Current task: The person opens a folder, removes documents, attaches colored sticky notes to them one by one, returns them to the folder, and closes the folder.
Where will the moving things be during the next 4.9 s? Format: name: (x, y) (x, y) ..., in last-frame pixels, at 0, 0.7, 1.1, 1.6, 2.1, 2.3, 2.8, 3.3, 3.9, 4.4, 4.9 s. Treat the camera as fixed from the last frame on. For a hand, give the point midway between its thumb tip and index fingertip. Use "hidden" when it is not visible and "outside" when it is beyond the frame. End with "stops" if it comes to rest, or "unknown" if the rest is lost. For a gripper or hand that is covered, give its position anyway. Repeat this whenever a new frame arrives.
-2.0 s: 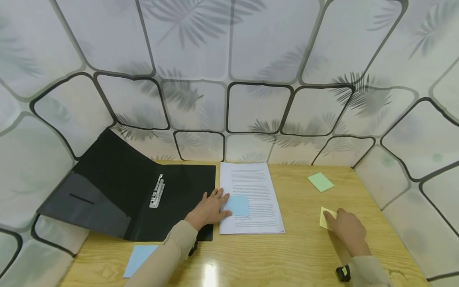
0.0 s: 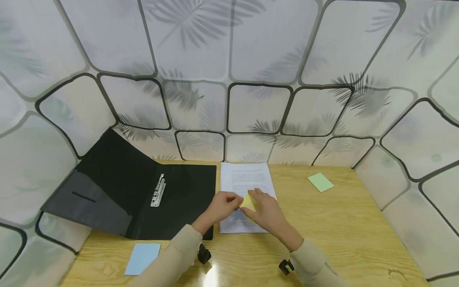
yellow sticky note pad: (248, 204) (240, 206) (238, 207) (236, 210) (238, 214) (239, 214) (241, 219) (205, 223) (120, 250) (115, 257) (115, 258)
single yellow sticky note: hidden hidden hidden hidden (237, 202) (239, 198) (244, 196) (261, 189) stops
left hand: (244, 200) (236, 198) (235, 198) (234, 198) (232, 198) (235, 201) (237, 208) (201, 213) (115, 238) (107, 244) unknown
right hand: (246, 200) (244, 207) (243, 211) (241, 212) (246, 203) (249, 199) (255, 199) (267, 194) stops

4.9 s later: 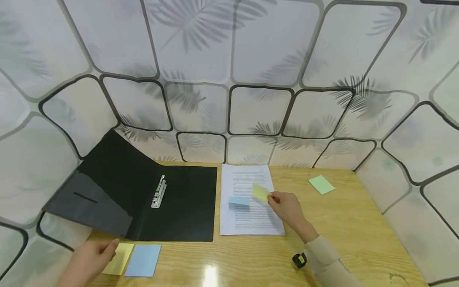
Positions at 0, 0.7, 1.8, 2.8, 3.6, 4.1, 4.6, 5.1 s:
single yellow sticky note: (261, 193) (254, 194) (245, 196) (263, 207) (263, 213) (257, 213) (260, 211) (260, 211)
right hand: (268, 198) (262, 198) (255, 202) (269, 199) (269, 204) (258, 210) (265, 209) (269, 209)

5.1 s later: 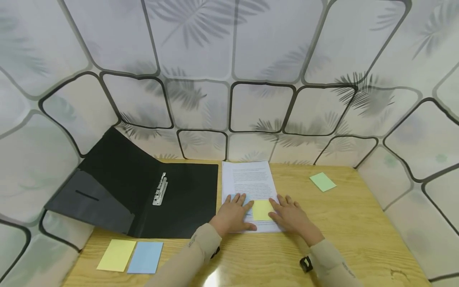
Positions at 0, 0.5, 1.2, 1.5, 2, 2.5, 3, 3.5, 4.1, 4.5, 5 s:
printed white document page: (251, 195) (251, 195) (251, 195) (251, 193) (251, 190) (249, 186) (217, 177) (195, 180) (192, 184) stops
left hand: (255, 214) (255, 213) (253, 221) (252, 217) (248, 211) (236, 198) (197, 197) (178, 210) (175, 213) (170, 213) (210, 208)
right hand: (270, 206) (270, 206) (269, 204) (275, 196) (282, 203) (278, 210) stops

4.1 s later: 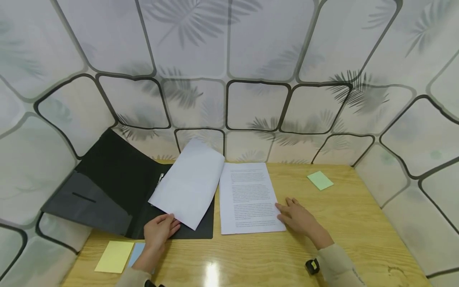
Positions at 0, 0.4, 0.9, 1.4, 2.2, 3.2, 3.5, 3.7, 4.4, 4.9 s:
green sticky note pad: (320, 180) (320, 180) (320, 180) (320, 180) (317, 180) (311, 183) (309, 183) (308, 183) (262, 201) (246, 208)
left hand: (173, 214) (168, 214) (208, 208) (229, 223) (228, 224) (227, 224) (227, 224) (227, 224) (238, 205) (239, 205)

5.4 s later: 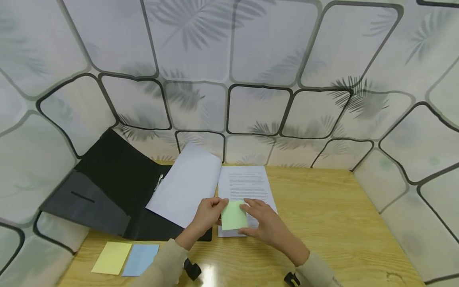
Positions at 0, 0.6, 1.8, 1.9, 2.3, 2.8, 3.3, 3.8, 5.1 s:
green sticky note pad: (234, 215) (233, 222) (225, 236) (222, 238) (202, 251) (189, 257) (191, 264) stops
single green sticky note: hidden (234, 213) (267, 183) (268, 184) (263, 189) (259, 193) (256, 194) (247, 198) (243, 213)
left hand: (230, 203) (230, 205) (221, 228) (217, 231) (198, 245) (184, 251) (182, 244) (210, 216) (235, 206)
right hand: (240, 218) (243, 218) (273, 193) (275, 193) (271, 197) (266, 200) (264, 200) (257, 204) (249, 202)

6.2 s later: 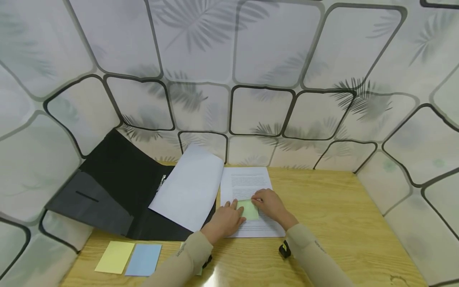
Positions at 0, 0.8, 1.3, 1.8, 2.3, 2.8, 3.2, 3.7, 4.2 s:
left hand: (244, 213) (242, 212) (245, 214) (245, 213) (240, 209) (169, 182) (162, 188) (161, 191) (157, 191)

